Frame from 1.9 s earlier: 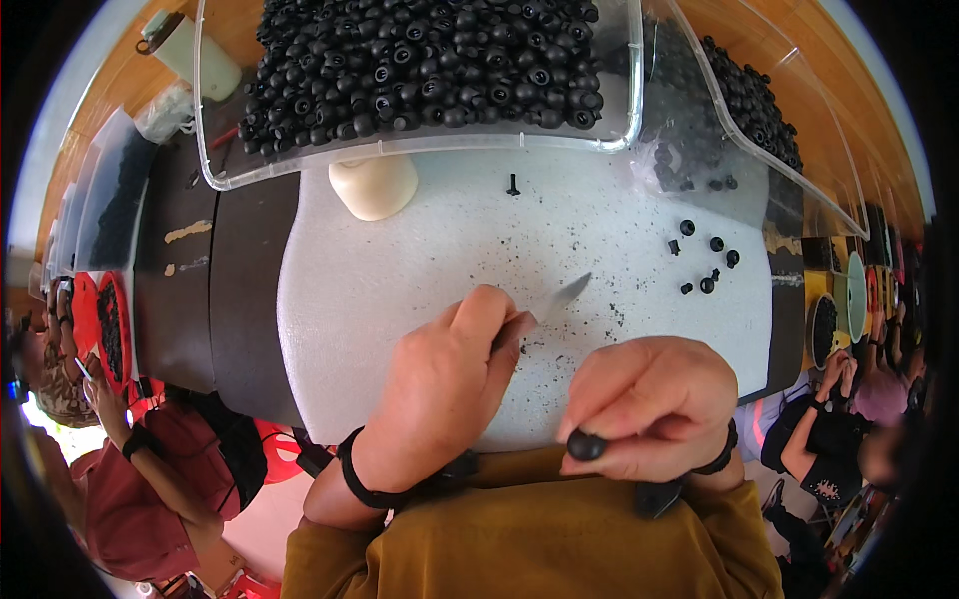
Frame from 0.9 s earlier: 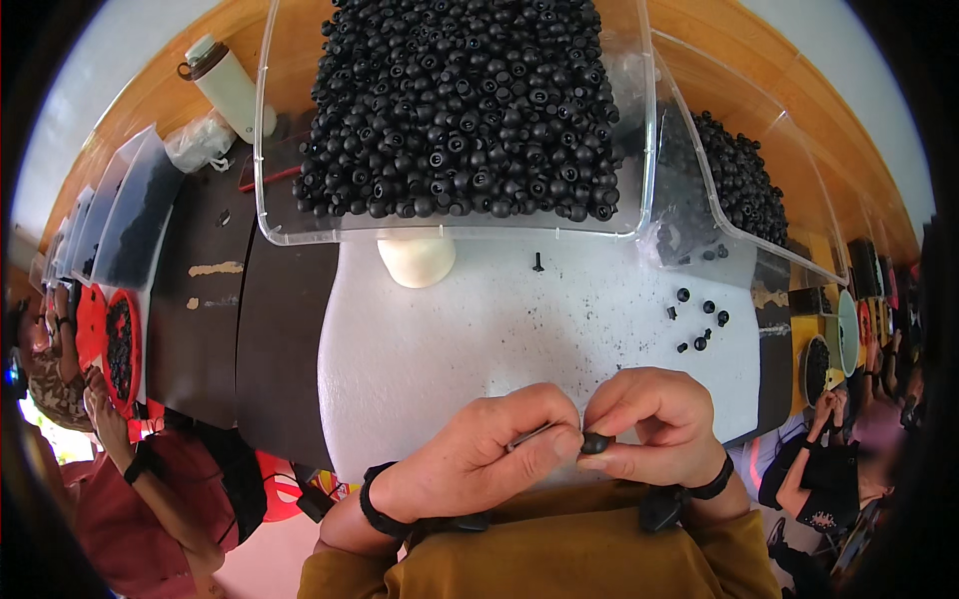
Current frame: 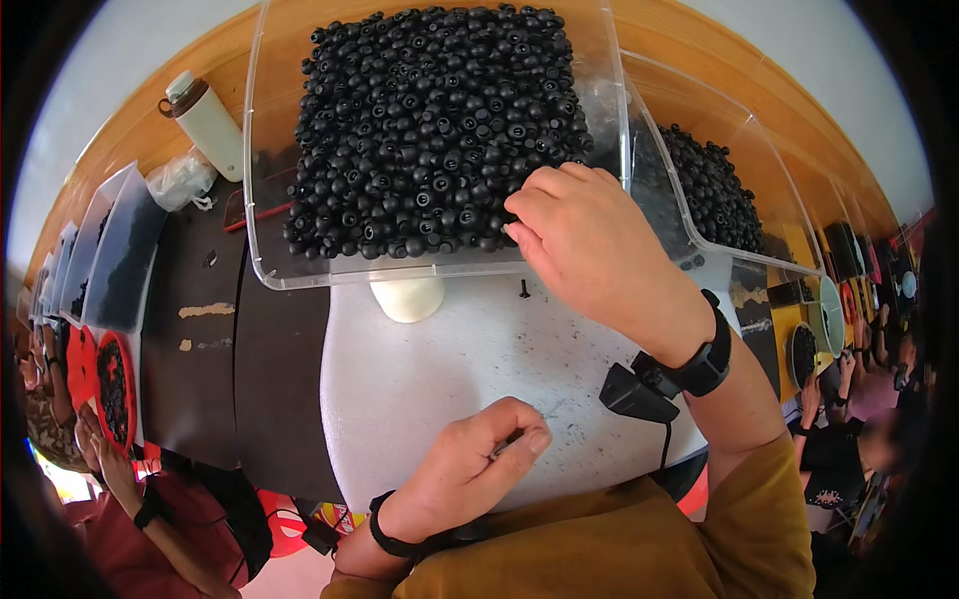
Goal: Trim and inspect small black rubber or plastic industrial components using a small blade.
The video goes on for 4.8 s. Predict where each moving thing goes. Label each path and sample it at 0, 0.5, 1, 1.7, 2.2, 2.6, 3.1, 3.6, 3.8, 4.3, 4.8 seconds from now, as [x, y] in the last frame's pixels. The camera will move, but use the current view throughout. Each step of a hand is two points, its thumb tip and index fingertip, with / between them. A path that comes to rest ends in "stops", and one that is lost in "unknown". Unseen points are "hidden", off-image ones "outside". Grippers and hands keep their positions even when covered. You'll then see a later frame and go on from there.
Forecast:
small steel knife: [509, 443] [515, 435] [514, 436] [504, 432] [510, 432] [511, 431] [512, 427] [484, 464] [506, 516] [518, 587] [558, 558]
black round-headed component: hidden hidden hidden hidden hidden hidden [519, 138] [595, 416] [576, 525] [569, 591] [582, 535]
left hand: [540, 437]/[535, 436] [539, 435]/[534, 434] [539, 433]/[534, 433] [539, 426]/[536, 427] [540, 427]/[535, 428] [542, 427]/[535, 426] [542, 424]/[537, 421] [527, 468]/[527, 464] [543, 525]/[542, 513] [550, 575]/[543, 579] [544, 537]/[548, 533]
right hand: [528, 231]/[526, 216] [481, 230]/[475, 217] [491, 230]/[493, 227] [464, 143]/[491, 98] [463, 164]/[491, 137] [475, 160]/[488, 162] [529, 142]/[509, 127] [600, 445]/[596, 401] [593, 528]/[572, 513] [581, 594]/[554, 580] [585, 548]/[585, 527]

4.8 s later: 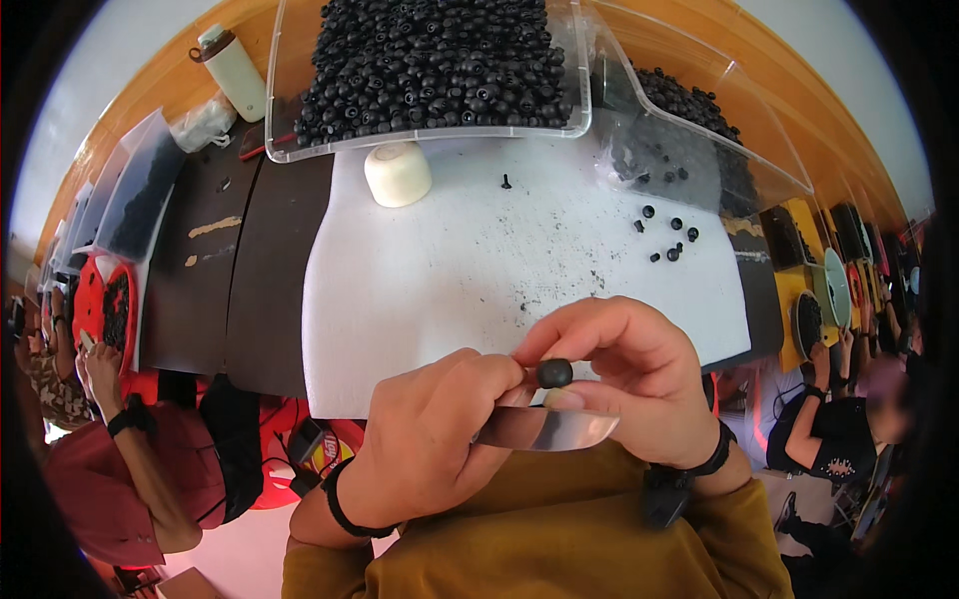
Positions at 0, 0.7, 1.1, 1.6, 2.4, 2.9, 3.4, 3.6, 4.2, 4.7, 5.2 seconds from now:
small steel knife: [532, 428] [520, 328] [501, 350] [491, 349] [556, 381] [523, 324] [490, 321] [487, 323] [485, 323] [524, 326] [560, 340]
black round-headed component: [554, 373] [590, 361] [576, 344] [569, 343] [569, 345] [580, 369] [742, 106] hidden hidden hidden hidden
black round-headed component: hidden hidden hidden hidden hidden hidden hidden hidden [539, 98] [570, 272] [577, 300]
left hand: [518, 406]/[516, 378] [508, 337]/[504, 316] [546, 342]/[542, 352] [535, 345]/[529, 339] [529, 382]/[525, 352] [507, 340]/[500, 329] [499, 332]/[500, 342] [501, 333]/[501, 343] [498, 335]/[500, 347] [537, 333]/[534, 320] [544, 337]/[539, 317]
right hand: [560, 397]/[556, 357] [584, 393]/[588, 353] [575, 367]/[583, 326] [572, 364]/[575, 327] [576, 374]/[573, 329] [578, 400]/[578, 357] [748, 129]/[760, 98] [671, 131]/[670, 81] [548, 111]/[542, 95] [574, 302]/[554, 252] [583, 328]/[583, 278]

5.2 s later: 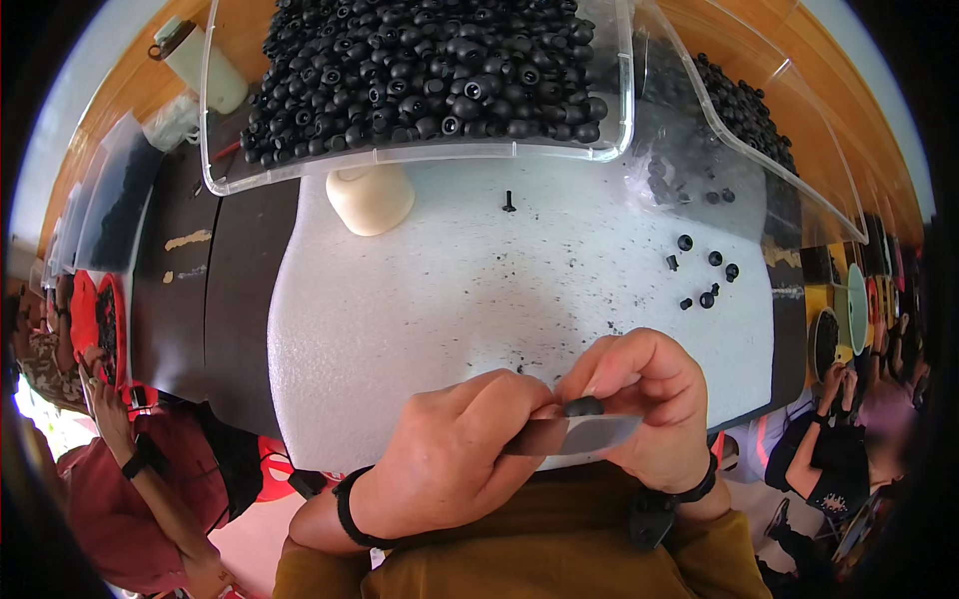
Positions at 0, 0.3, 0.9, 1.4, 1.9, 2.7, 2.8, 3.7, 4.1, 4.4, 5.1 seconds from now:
small steel knife: [557, 436] [554, 438] [559, 431] [520, 375] [512, 380] [516, 397] [514, 402] [279, 305] [319, 7] outside outside
black round-headed component: [583, 407] [576, 408] [581, 409] [805, 105] hidden hidden hidden hidden hidden hidden hidden
left hand: [540, 426]/[536, 409] [534, 426]/[532, 408] [535, 413]/[531, 401] [515, 394]/[506, 390] [512, 397]/[504, 397] [516, 414]/[509, 410] [514, 417]/[507, 413] [348, 324]/[400, 334] [332, 44]/[338, 29] [413, 24]/[394, 20] outside/[475, 3]
right hand: [585, 440]/[596, 382] [580, 444]/[589, 386] [582, 448]/[588, 401] [821, 132]/[837, 108] [495, 105]/[499, 81] [555, 114]/[541, 104] [560, 115]/[546, 107] [443, 60]/[478, 41] [457, 30]/[502, 3] [467, 26]/[497, 26] [496, 48]/[488, 42]

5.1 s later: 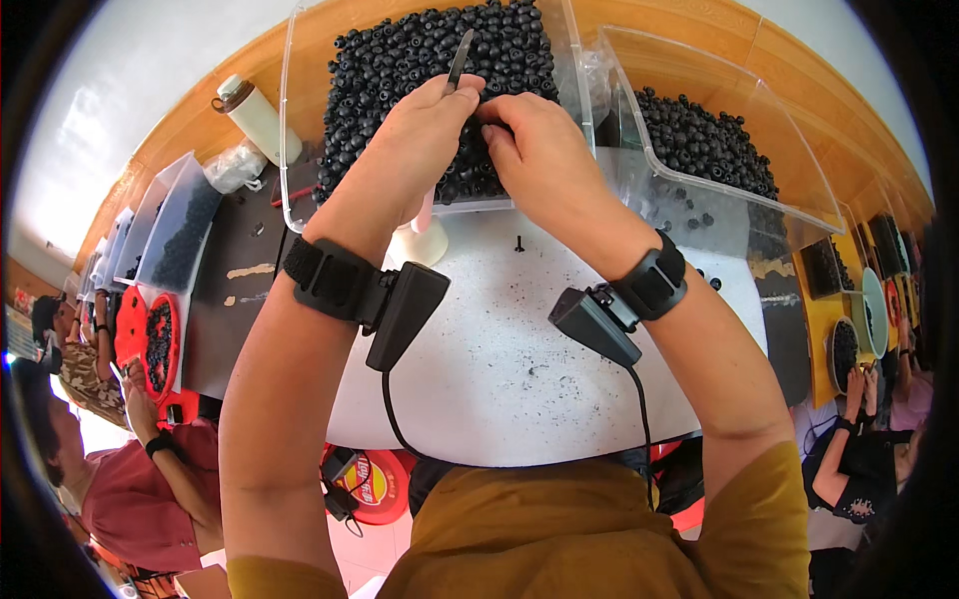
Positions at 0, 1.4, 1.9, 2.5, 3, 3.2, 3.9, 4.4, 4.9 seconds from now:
small steel knife: [457, 67] [412, 313] [461, 352] [521, 397] [505, 382] [454, 387] [506, 394] [524, 408] [497, 384]
black round-headed component: [482, 124] [487, 313] [523, 324] [522, 360] [533, 353] [526, 366] [526, 364] [528, 378] [556, 357]
left hand: [468, 91]/[481, 91] [472, 325]/[468, 294] [477, 338]/[472, 307] [489, 386]/[501, 334] [469, 361]/[490, 337] [487, 363]/[495, 353] [499, 378]/[493, 363] [497, 391]/[500, 373] [482, 354]/[478, 349]
right hand: [497, 129]/[492, 124] [507, 321]/[497, 288] [526, 351]/[523, 309] [527, 394]/[523, 344] [531, 377]/[537, 339] [527, 386]/[531, 353] [527, 382]/[531, 350] [531, 406]/[532, 361] [552, 376]/[558, 333]

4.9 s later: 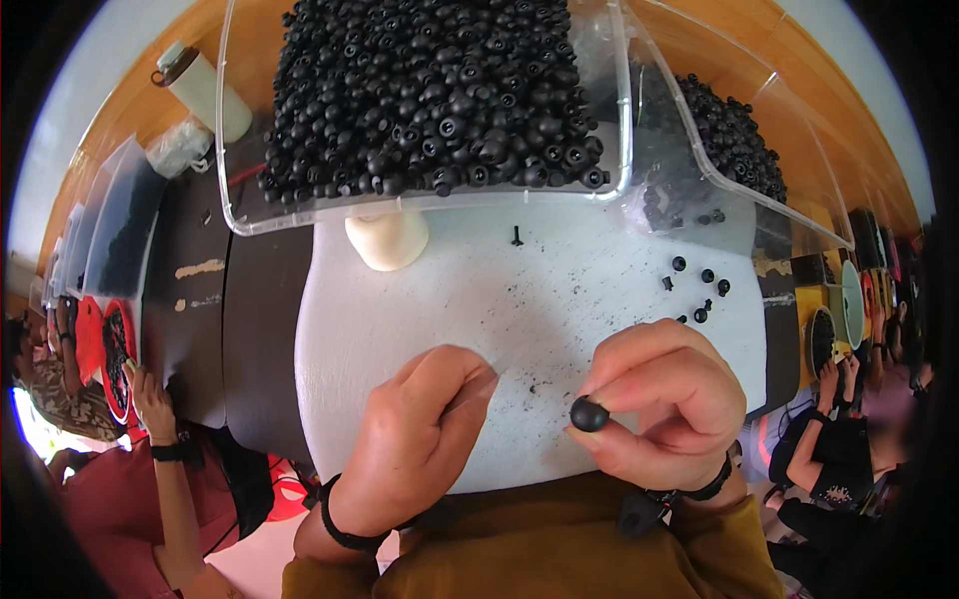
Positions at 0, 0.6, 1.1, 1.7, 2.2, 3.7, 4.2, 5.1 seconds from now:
small steel knife: [502, 422] [466, 389] [480, 401] [400, 366] [437, 401] [556, 461] [568, 460] [515, 418]
black round-headed component: hidden hidden [447, 253] [554, 394] [568, 423] [580, 429] [578, 436] [599, 453]
left hand: [481, 387]/[476, 381] [469, 404]/[463, 401] [475, 404]/[479, 407] [429, 371]/[442, 374] [465, 408]/[473, 405] [537, 450]/[541, 426] [540, 451]/[541, 430] [527, 418]/[529, 411]
right hand: [578, 427]/[598, 393] [641, 204]/[643, 145] [536, 225]/[545, 182] [565, 376]/[561, 337] [569, 440]/[569, 407] [580, 456]/[586, 411] [583, 465]/[587, 419] [599, 476]/[606, 442]

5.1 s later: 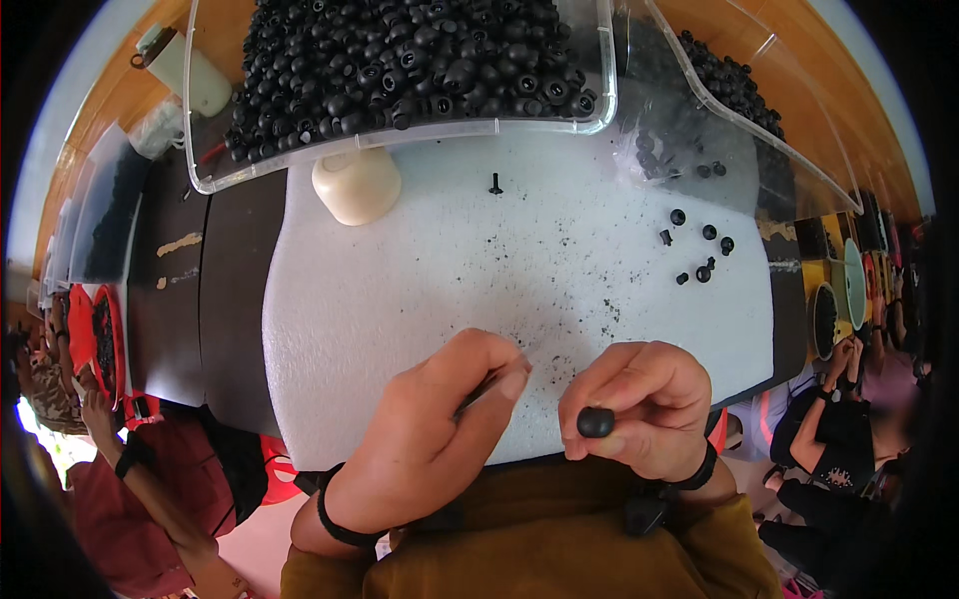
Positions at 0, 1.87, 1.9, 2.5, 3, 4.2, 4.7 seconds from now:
small steel knife: [498, 380] [418, 320] [418, 321] [454, 404] [535, 435] [461, 358] [451, 371]
black round-headed component: hidden [522, 331] [525, 349] [541, 381] [543, 403] hidden hidden
left hand: [511, 380]/[514, 372] [470, 352]/[491, 355] [472, 353]/[491, 351] [508, 393]/[506, 377] [506, 415]/[504, 383] [458, 374]/[466, 367] [457, 380]/[465, 371]
right hand: [596, 450]/[603, 408] [537, 352]/[502, 278] [544, 366]/[506, 294] [553, 409]/[539, 366] [553, 432]/[541, 387] [808, 106]/[821, 69] [482, 140]/[475, 85]

